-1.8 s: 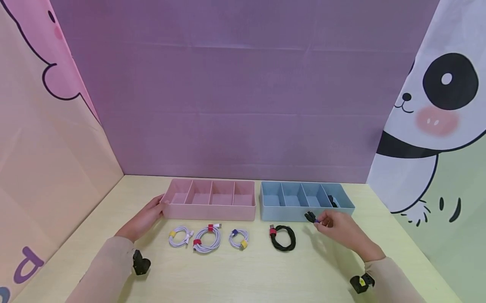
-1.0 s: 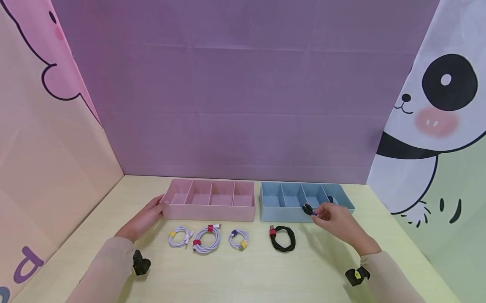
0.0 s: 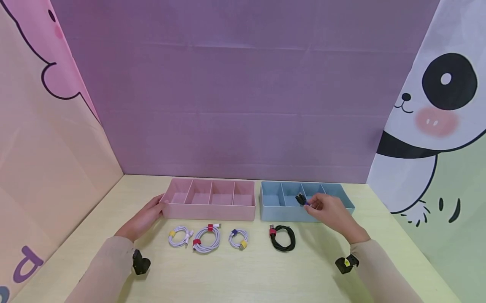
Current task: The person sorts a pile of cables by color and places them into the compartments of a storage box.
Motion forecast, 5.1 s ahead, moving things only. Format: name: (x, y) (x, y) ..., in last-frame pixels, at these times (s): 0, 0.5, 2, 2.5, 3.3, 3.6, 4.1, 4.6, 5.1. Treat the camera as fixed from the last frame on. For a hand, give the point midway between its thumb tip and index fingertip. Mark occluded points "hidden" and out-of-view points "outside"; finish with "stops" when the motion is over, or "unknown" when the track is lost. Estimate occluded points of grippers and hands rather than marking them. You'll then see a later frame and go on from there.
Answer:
small black bundled cable: (301, 199) (300, 195) (294, 187) (293, 186) (288, 202) stops
right hand: (298, 206) (297, 201) (291, 194) (290, 192) (289, 192) (290, 192) (290, 194) (291, 198) (292, 202)

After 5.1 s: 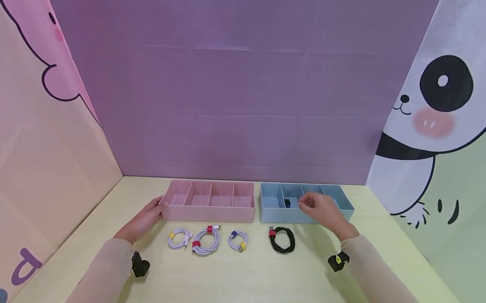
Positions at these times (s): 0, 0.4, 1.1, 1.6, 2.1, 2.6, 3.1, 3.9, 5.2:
black coiled cable with red tie: (283, 240) (283, 240) (283, 240) (283, 240) (283, 240) (282, 240) (283, 239) (283, 238) (284, 229)
right hand: (291, 204) (290, 207) (290, 219) (288, 229) (285, 238) (284, 239) (285, 235) (281, 229) (282, 220)

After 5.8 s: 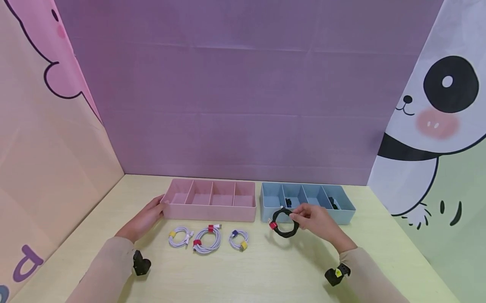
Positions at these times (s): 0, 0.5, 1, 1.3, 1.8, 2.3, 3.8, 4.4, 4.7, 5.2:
black coiled cable with red tie: (285, 223) (284, 216) (281, 210) (280, 207) (279, 199) (276, 194) (276, 193) (273, 200) stops
right hand: (283, 215) (283, 211) (281, 205) (281, 202) (280, 195) (278, 191) (277, 189) (274, 191) (273, 193) (271, 196)

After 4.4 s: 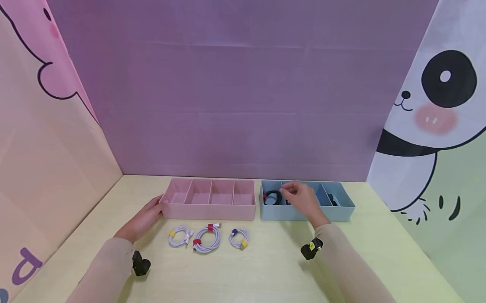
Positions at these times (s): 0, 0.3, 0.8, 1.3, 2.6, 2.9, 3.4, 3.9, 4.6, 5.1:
right hand: (273, 189) (273, 191) (270, 194) (265, 198) (250, 210) (247, 213) (243, 218) (239, 223) (237, 229) (236, 231)

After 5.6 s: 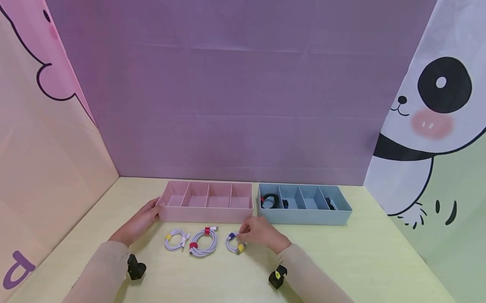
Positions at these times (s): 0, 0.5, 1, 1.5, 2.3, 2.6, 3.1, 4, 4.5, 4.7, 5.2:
white coiled cable with blue and yellow ties: (235, 242) (235, 243) (235, 242) (235, 238) (236, 223) (237, 218) (240, 207) (242, 198) stops
right hand: (233, 235) (232, 234) (232, 231) (232, 227) (234, 214) (236, 209) (238, 199) (240, 192) stops

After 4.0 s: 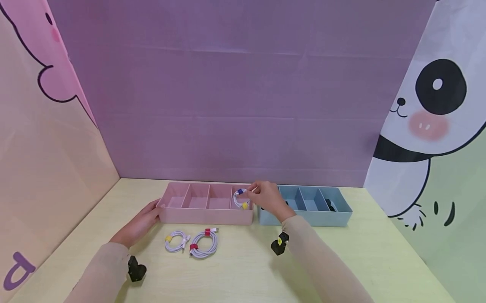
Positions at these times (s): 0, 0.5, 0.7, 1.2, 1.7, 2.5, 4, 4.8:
right hand: (240, 193) (239, 190) (239, 190) (239, 190) (237, 190) (234, 193) (219, 210) (210, 224)

